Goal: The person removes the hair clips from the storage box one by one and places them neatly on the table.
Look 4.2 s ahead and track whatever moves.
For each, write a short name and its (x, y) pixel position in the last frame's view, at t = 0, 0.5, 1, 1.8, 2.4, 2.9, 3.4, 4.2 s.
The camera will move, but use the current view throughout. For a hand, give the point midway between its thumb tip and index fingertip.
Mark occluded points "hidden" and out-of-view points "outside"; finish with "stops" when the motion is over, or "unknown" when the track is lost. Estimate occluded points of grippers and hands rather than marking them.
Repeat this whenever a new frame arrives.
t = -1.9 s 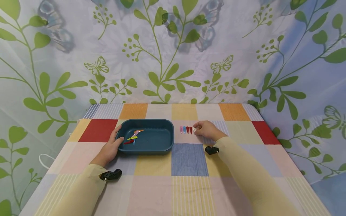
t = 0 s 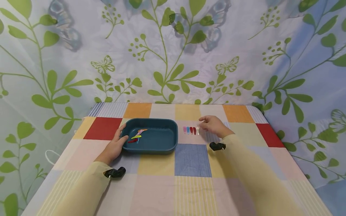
right hand: (202, 123) (188, 115) (173, 113) (149, 119) (141, 123) (138, 128) (138, 133) (136, 137)

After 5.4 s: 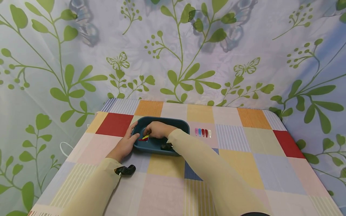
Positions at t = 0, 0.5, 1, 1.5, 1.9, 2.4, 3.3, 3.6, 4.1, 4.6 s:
yellow hair clip: (146, 137) (146, 138) (145, 138) (145, 138) (144, 138) (146, 130) (190, 121) (204, 120) (214, 122) (216, 127)
right hand: (148, 136) (149, 137) (149, 138) (148, 139) (148, 139) (151, 133) (192, 119) (205, 119) (215, 121) (218, 127)

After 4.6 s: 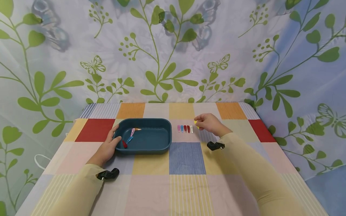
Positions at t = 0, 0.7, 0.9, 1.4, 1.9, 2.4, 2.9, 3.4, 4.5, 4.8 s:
right hand: (198, 123) (198, 126) (197, 127) (196, 127) (197, 127) (197, 129) (197, 129) (197, 130) (197, 122) (187, 116)

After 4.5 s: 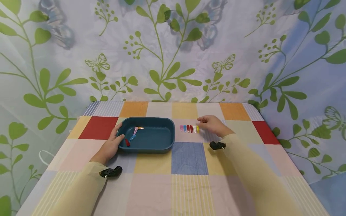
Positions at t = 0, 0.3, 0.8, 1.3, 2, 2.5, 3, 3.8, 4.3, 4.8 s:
right hand: (200, 122) (190, 116) (168, 117) (152, 120) (136, 128) (133, 134) (131, 140) stops

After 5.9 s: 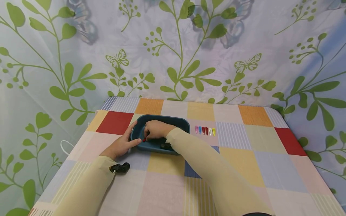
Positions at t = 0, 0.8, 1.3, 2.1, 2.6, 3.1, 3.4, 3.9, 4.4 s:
red hair clip: (145, 139) (145, 136) (145, 135) (153, 123) (177, 115) (204, 114) (215, 119) (220, 127) (219, 129)
right hand: (148, 141) (145, 138) (146, 138) (152, 123) (176, 114) (205, 114) (216, 119) (221, 128) (220, 130)

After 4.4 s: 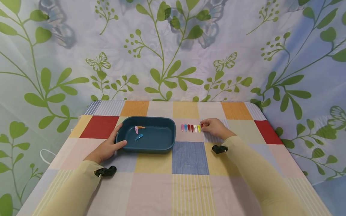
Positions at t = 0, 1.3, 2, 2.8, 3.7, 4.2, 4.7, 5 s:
right hand: (204, 127) (204, 129) (205, 130) (204, 130) (205, 129) (200, 119) (175, 116) (162, 118)

